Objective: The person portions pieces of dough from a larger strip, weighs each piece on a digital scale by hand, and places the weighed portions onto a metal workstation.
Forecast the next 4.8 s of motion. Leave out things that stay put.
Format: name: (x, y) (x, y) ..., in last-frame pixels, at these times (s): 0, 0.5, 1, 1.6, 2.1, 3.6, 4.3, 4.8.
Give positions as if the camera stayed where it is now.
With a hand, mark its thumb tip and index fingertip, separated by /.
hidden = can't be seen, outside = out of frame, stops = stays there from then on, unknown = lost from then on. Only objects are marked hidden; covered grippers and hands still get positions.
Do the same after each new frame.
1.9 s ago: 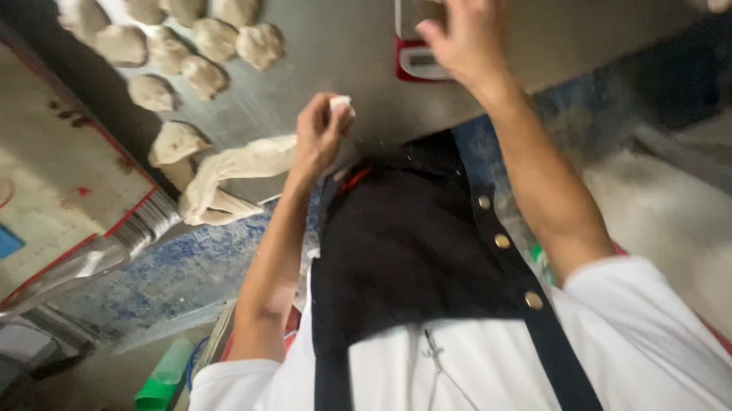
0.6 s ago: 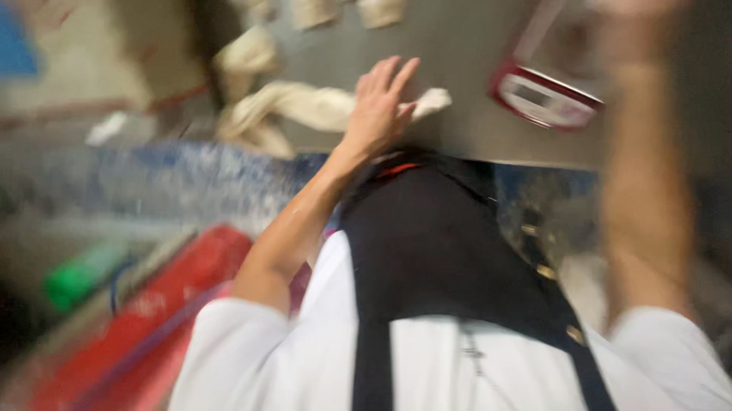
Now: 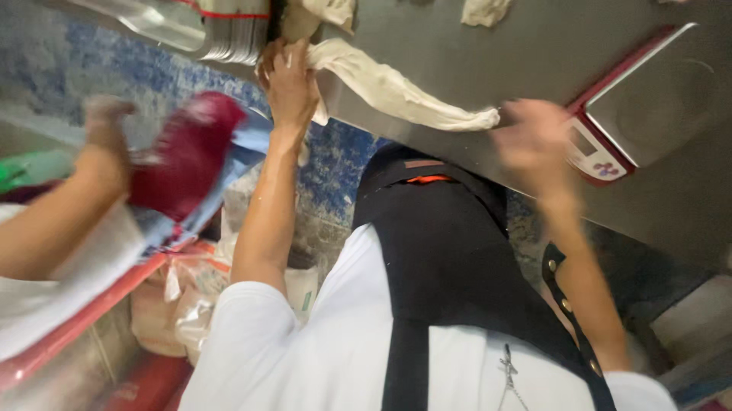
long dough strip: (372, 82) (438, 79) (423, 48) (415, 60) (419, 67) (437, 48) (438, 54) (441, 58)
dough portion: hidden hidden hidden hidden (586, 161) outside stops
left hand: (310, 68)/(302, 39) (407, 70)/(420, 49) (515, 155)/(560, 130) (561, 167)/(569, 165) (562, 172)/(576, 148) (525, 159)/(524, 146) (526, 145)/(523, 136) (536, 152)/(526, 154)
right hand: (512, 140)/(532, 104) (545, 161)/(541, 158) (551, 193)/(579, 171) (614, 195)/(598, 152) (589, 162)/(583, 151) (567, 148)/(556, 145) (636, 139)/(685, 122) (538, 157)/(546, 145)

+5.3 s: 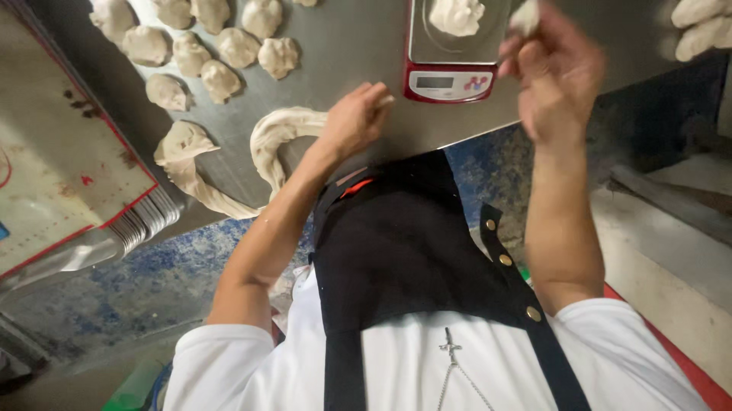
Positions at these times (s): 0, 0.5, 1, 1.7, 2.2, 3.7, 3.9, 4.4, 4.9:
dough portion: (456, 15) (456, 15) (456, 15) (455, 8) outside stops
left hand: (390, 111)/(387, 102) (386, 97)/(385, 93) (404, 149)/(396, 131) (384, 130)/(362, 90) (398, 113)/(397, 100) (382, 118)/(382, 109) (390, 122)/(389, 109) (392, 115)/(384, 112) (374, 110)/(340, 71)
right hand: (524, 52)/(524, 23) (436, 72)/(457, 28) (403, 134)/(407, 127) (444, 9)/outside (565, 21)/(584, 5) (391, 119)/(388, 106) (393, 124)/(393, 108) (492, 70)/(456, 64) (525, 35)/(537, 5)

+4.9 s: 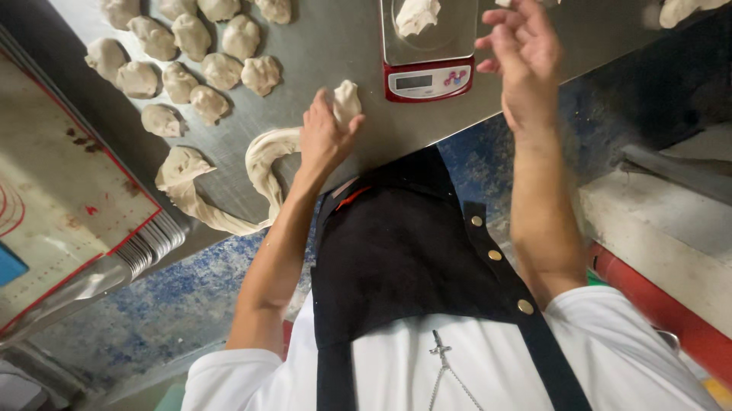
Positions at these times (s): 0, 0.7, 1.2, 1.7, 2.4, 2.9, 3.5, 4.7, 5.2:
long dough strip: (260, 160) (262, 165) (268, 171) (274, 180) (275, 179) (268, 188) (267, 184) (275, 176) (265, 192)
dough portion: hidden hidden (402, 115) (397, 143) (420, 18) (420, 18) (438, 38) (433, 25) outside
left hand: (361, 121)/(323, 88) (335, 80)/(360, 106) (397, 139)/(400, 122) (384, 125)/(382, 123) (381, 147)/(377, 131) (379, 124)/(379, 113) (431, 53)/(432, 14) (378, 78)/(377, 77) (336, 141)/(326, 128)
right hand: (495, 31)/outside outside (394, 107)/(393, 93) (383, 132)/(385, 139) (382, 145)/(385, 132) (475, 91)/(468, 79) (431, 45)/(430, 39) (492, 81)/(491, 75) outside

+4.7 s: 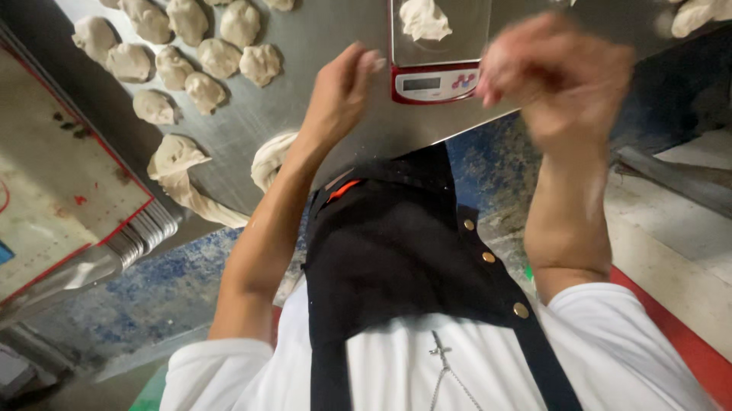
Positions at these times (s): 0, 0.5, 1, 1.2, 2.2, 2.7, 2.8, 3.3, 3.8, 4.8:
long dough strip: (265, 169) (256, 184) (261, 196) (254, 192) (269, 216) (284, 198) (286, 200) (291, 210) (282, 209) (305, 185)
dough portion: (424, 18) outside hidden hidden hidden hidden hidden hidden hidden hidden
dough portion: hidden hidden hidden (363, 95) (430, 15) (432, 31) (432, 31) (432, 31) (432, 31) outside
left hand: (371, 71)/(370, 69) (328, 134)/(318, 121) (338, 115)/(329, 94) (359, 119)/(361, 94) (366, 105)/(360, 92) (391, 142)/(389, 129) (389, 140)/(389, 134) (371, 112)/(355, 82) (365, 111)/(371, 113) (281, 148)/(253, 132)
right hand: (484, 79)/(484, 73) outside unknown

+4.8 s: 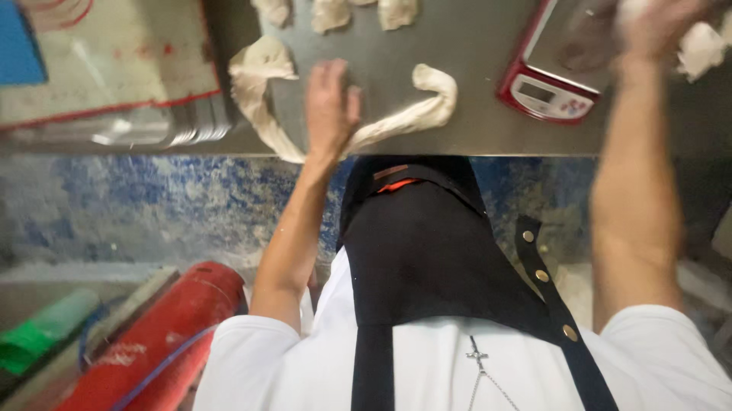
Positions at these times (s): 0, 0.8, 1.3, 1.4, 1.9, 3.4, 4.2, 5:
long dough strip: (357, 139) (300, 140) (306, 135) (310, 133) (312, 134) (326, 134) (345, 102) (345, 102)
dough portion: hidden hidden hidden hidden (463, 80) (544, 44) (547, 54) (574, 69)
left hand: (352, 91)/(336, 60) (423, 111)/(421, 61) (443, 120)/(450, 91) (445, 111)/(448, 79) (451, 98)/(467, 78) (435, 131)/(438, 119) (527, 70)/(565, 24) (569, 80)/(609, 31)
right hand: outside (455, 56)/(450, 53) (472, 69)/(472, 74) (486, 54)/(476, 74) (454, 61)/(470, 62) (445, 122)/(443, 121) (549, 50)/(552, 41) (590, 88)/(608, 48)

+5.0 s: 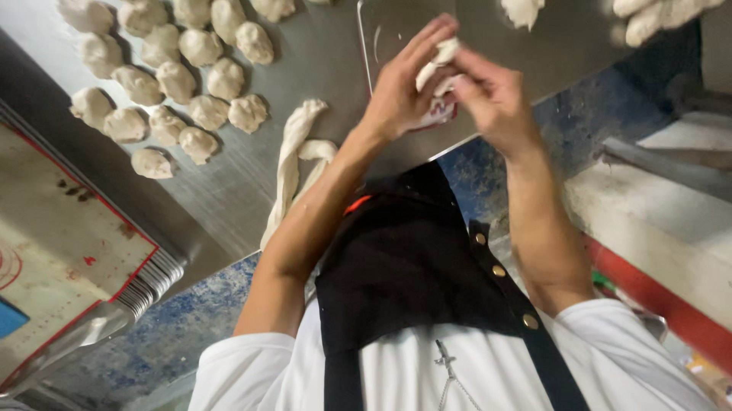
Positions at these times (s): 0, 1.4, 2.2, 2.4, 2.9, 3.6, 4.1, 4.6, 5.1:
long dough strip: (286, 183) (308, 183) (272, 235) (286, 229) (302, 195) (297, 226) (304, 185) (266, 177) (261, 169)
dough portion: (438, 66) (506, 49) stops
dough portion: hidden hidden (345, 152) (356, 125) (432, 249) (419, 31) hidden hidden hidden
left hand: (440, 76)/(444, 26) (285, 113)/(286, 115) (348, 174)/(355, 159) (354, 170)/(341, 146) (247, 129)/(238, 140) (246, 231)/(230, 223) (254, 215)/(208, 204) (401, 192)/(387, 162) (383, 173)/(384, 152)
right hand: (456, 81)/(449, 43) (336, 108)/(329, 78) (333, 172)/(337, 155) (327, 131)/(340, 132) (425, 255)/(413, 235) (314, 150)/(310, 139) (441, 145)/(433, 135) (396, 170)/(393, 151) (385, 172)/(387, 161)

